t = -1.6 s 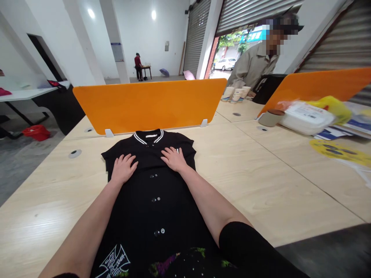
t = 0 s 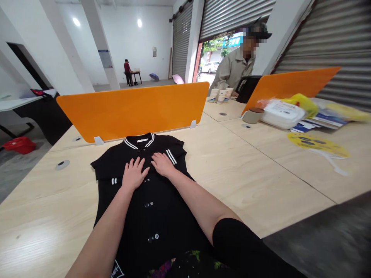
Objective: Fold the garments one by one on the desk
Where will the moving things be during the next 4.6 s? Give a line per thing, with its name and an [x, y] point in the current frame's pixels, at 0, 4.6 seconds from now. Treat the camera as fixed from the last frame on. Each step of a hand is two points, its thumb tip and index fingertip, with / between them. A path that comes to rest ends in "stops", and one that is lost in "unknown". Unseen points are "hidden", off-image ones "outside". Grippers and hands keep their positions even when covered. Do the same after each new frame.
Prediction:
black dress with white-striped collar: [148, 202] outside
left hand: [148, 169]/[144, 159] outside
right hand: [153, 160]/[150, 158] [256, 228]/[225, 220]

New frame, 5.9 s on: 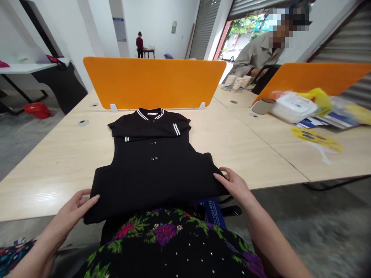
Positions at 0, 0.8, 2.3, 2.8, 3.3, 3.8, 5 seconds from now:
black dress with white-striped collar: [154, 168] [152, 161] [154, 160] [154, 162] [157, 171] [156, 171] [154, 165]
left hand: [100, 197]/[95, 193] [157, 173]/[156, 170] [162, 168]/[163, 167] [168, 183]/[168, 186] [183, 243]/[180, 247] [173, 209]/[172, 214] [129, 159]/[128, 159]
right hand: [217, 176]/[216, 173] [171, 169]/[173, 164] [167, 166]/[171, 170] [192, 182]/[189, 182] [205, 190]/[193, 189] [185, 213]/[167, 199] [192, 169]/[187, 167]

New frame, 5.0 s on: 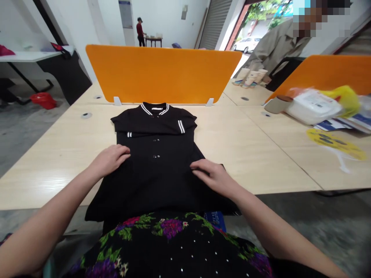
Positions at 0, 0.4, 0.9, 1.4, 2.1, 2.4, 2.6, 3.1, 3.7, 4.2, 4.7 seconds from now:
left hand: [131, 156]/[130, 155] [113, 167]/[114, 168] [114, 179]/[112, 177] [130, 192]/[137, 179] [124, 196]/[122, 200] [119, 189]/[121, 191] [114, 196]/[109, 196] [74, 228]/[71, 224] [96, 172]/[91, 169] [119, 182]/[117, 167] [141, 172]/[140, 166]
right hand: [196, 170]/[190, 167] [157, 177]/[154, 174] [155, 193]/[150, 184] [153, 189]/[146, 197] [139, 166]/[136, 166] [144, 182]/[142, 183] [146, 189]/[148, 189] [156, 197]/[146, 198] [155, 166]/[150, 164] [171, 160]/[172, 162] [172, 163]/[171, 158]

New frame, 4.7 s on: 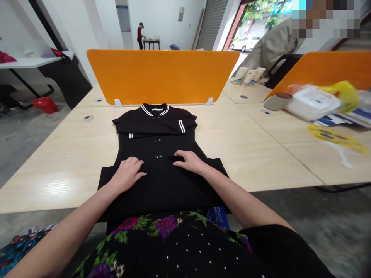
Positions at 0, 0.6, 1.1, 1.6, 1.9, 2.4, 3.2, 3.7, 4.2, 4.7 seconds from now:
black dress with white-striped collar: [158, 162] [158, 161] [158, 161] [158, 162] [158, 162] [158, 163] [152, 144] [153, 149] [152, 153] [153, 149]
left hand: [144, 172]/[143, 166] [144, 165]/[141, 167] [142, 161]/[144, 162] [143, 207]/[150, 185] [118, 210]/[130, 195] [96, 209]/[114, 195] [100, 113]/[96, 110] [115, 119]/[114, 120] unknown
right hand: [174, 163]/[173, 158] [173, 168]/[175, 163] [178, 158]/[181, 160] [201, 170]/[196, 158] [212, 195]/[206, 172] [233, 194]/[211, 183] [203, 104]/[203, 103] [188, 114]/[190, 116] [189, 114]/[191, 115] [181, 126]/[187, 119]

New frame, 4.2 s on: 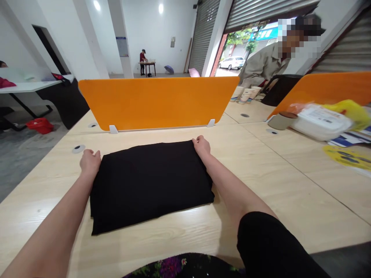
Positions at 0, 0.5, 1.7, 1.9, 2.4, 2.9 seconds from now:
black dress with white-striped collar: [152, 184] [153, 181] [115, 197] [112, 204] [110, 205] [113, 207]
right hand: [193, 139]/[194, 139] [185, 154]/[191, 145] unknown

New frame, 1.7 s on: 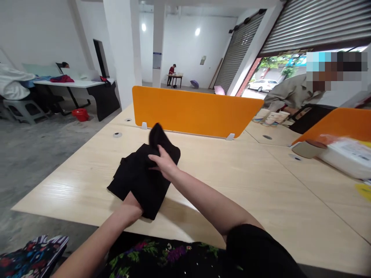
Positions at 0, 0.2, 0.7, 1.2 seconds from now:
left hand: [148, 198]/[157, 188] [130, 204]/[137, 199] [138, 192]/[140, 179] [120, 190]/[108, 187]

